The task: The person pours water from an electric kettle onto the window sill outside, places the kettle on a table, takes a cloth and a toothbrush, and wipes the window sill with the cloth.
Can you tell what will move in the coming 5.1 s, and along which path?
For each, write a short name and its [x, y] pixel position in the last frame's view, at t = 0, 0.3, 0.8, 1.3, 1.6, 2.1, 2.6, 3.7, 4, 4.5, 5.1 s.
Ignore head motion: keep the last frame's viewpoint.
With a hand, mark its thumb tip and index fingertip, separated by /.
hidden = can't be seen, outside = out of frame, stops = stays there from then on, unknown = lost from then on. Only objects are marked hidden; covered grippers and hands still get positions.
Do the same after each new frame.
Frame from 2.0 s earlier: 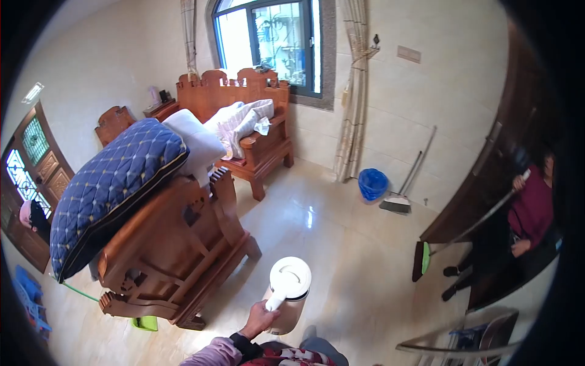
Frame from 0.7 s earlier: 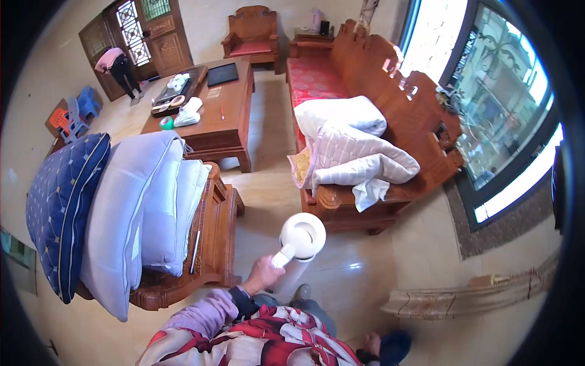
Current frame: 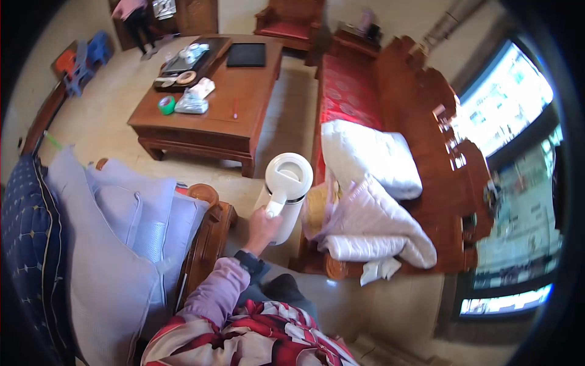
white electric kettle: [283, 194] [270, 160] [224, 126] [217, 115] [213, 116] [222, 94] [230, 91] [235, 67] [244, 43] hidden hidden
red toothbrush: [235, 109] [235, 109] [235, 109] [235, 109] [235, 109] [262, 105] [320, 119] [344, 150] [345, 125] [324, 120] [346, 130]
left hand: [278, 218]/[273, 215] [267, 172]/[264, 174] [227, 128]/[225, 130] [217, 113]/[215, 114] [215, 116]/[212, 116] [226, 84]/[225, 86] [236, 85]/[234, 83] [244, 58]/[241, 56] [252, 43]/[254, 40] [292, 57]/[292, 56] [313, 74]/[314, 77]
right hand: [329, 338]/[330, 338] [343, 273]/[340, 272] [322, 138]/[320, 133] [256, 114]/[254, 113] [236, 107]/[233, 106] [265, 103]/[265, 102] [319, 117]/[319, 114] [344, 149]/[345, 153] [344, 123]/[344, 126] [321, 113]/[322, 116] [338, 118]/[337, 120]

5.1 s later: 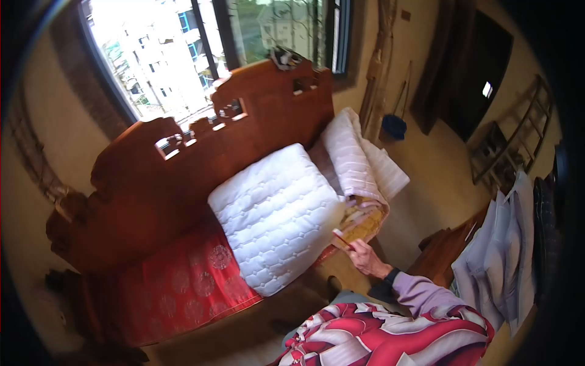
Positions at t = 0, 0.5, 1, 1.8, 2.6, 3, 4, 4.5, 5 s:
red toothbrush: [346, 242] [356, 216] [333, 184] [334, 236] [240, 313] [236, 340] [228, 332] [229, 313] [240, 314]
small white cloth: hidden [379, 144] [379, 144] [371, 147] [265, 265] [245, 321] [243, 321] [254, 305] [244, 295]
left hand: [226, 352]/[225, 348] [377, 234]/[365, 218] [332, 176]/[337, 182] [344, 228]/[343, 229] [247, 301]/[248, 294] [244, 326]/[239, 323] [243, 329]/[242, 319] [255, 315]/[250, 307] [234, 303]/[234, 297]
right hand: [351, 257]/[354, 256] [366, 231]/[367, 208] [410, 162]/[410, 155] [372, 152]/[371, 154] [288, 269]/[271, 257] [282, 302]/[269, 302] [251, 310]/[244, 299] [258, 298]/[242, 303] [255, 294]/[242, 293]

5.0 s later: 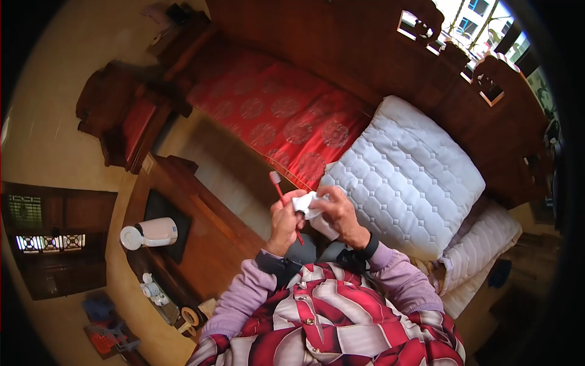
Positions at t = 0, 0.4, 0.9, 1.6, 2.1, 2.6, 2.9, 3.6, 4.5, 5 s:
red toothbrush: [286, 207] [265, 166] [179, 109] outside outside outside outside outside outside outside
small white cloth: [312, 209] [285, 157] [331, 139] [407, 194] [430, 182] [424, 190] [422, 193] [484, 24] [417, 1] [405, 12]
left hand: [296, 197]/[302, 192] [275, 158]/[284, 155] [186, 112]/[188, 109] outside outside outside outside outside outside outside
right hand: [317, 217]/[313, 204] [302, 174]/[297, 163] [341, 156]/[343, 151] [411, 206]/[410, 203] [426, 196]/[424, 197] [417, 199]/[418, 199] [415, 203]/[416, 204] [502, 62]/[501, 59] [418, 3]/[420, 4] [407, 23]/[409, 25]

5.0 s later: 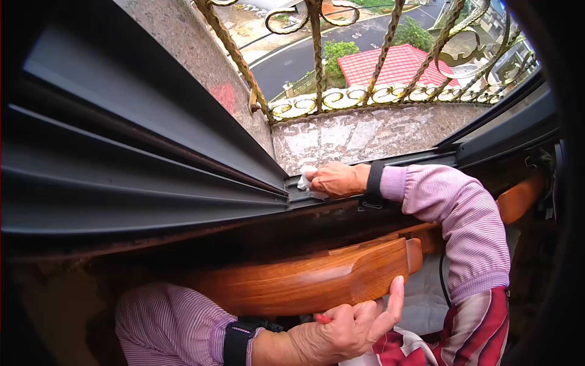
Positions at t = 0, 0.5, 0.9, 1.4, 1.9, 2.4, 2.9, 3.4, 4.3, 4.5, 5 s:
small white cloth: [308, 181] [298, 193] [369, 179] [370, 135] [364, 174] [295, 184] [337, 165] [298, 181] [298, 194] [323, 182] [316, 177]
left hand: [362, 307]/[373, 290] [353, 303]/[370, 287] [358, 312]/[366, 293] [356, 305]/[369, 289] [361, 315]/[375, 288] [364, 311]/[368, 293] [364, 317]/[380, 288] [362, 314]/[381, 286] [356, 318]/[378, 288] [359, 315]/[387, 286] [359, 315]/[384, 288]
right hand: [321, 190]/[323, 188] [309, 196]/[308, 193] [384, 186]/[377, 187] [377, 130]/[372, 123] [376, 185]/[368, 181] [301, 182]/[297, 181] [341, 169]/[340, 163] [311, 184]/[295, 178] [309, 194]/[298, 193] [337, 188]/[323, 185] [334, 183]/[325, 176]

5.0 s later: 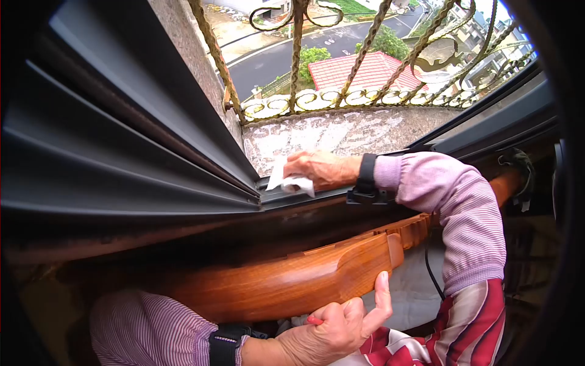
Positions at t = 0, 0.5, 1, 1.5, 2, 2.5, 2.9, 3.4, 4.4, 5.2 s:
small white cloth: [289, 178] [312, 163] [287, 205] [362, 182] [410, 148] [408, 160] [369, 144] [407, 170] [373, 178] [361, 175]
left hand: [347, 312]/[370, 283] [351, 315]/[372, 284] [352, 310]/[368, 280] [349, 311]/[365, 283] [350, 305]/[349, 291] [351, 302]/[352, 292] [349, 301]/[348, 295] [353, 299]/[350, 291] [354, 301]/[351, 299] [356, 293]/[356, 286]
right hand: [308, 183]/[298, 176] [315, 173]/[311, 162] [300, 207]/[287, 195] [370, 178]/[361, 171] [416, 155]/[409, 145] [418, 157]/[409, 151] [377, 150]/[364, 139] [409, 176]/[409, 168] [381, 177]/[378, 167] [381, 184]/[366, 185]

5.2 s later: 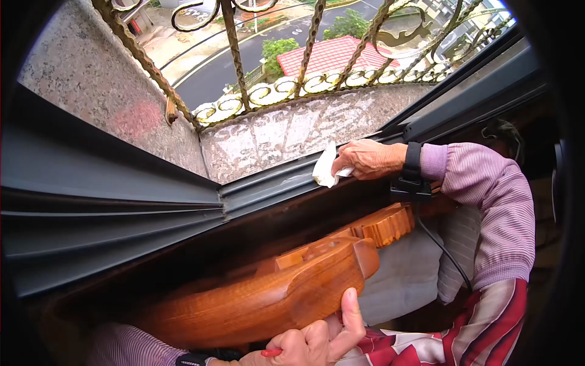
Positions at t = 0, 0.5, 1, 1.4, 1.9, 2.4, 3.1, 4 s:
red toothbrush: [272, 352] [272, 351] [284, 345] [291, 343] stops
small white cloth: [328, 167] [353, 160] [281, 154] [264, 190] [305, 141] [242, 185] [338, 100] [352, 142]
left hand: [321, 313]/[320, 305] [310, 310]/[315, 303] [320, 323]/[323, 307] [316, 316]/[331, 297] [327, 327]/[335, 301] [308, 316]/[327, 297] [305, 319]/[305, 315] [313, 316]/[326, 299]
right hand: [352, 175]/[335, 178] [372, 167]/[364, 168] [296, 160]/[295, 150] [282, 192]/[267, 191] [305, 149]/[306, 141] [257, 183]/[249, 179] [343, 111]/[337, 100] [354, 149]/[357, 147]

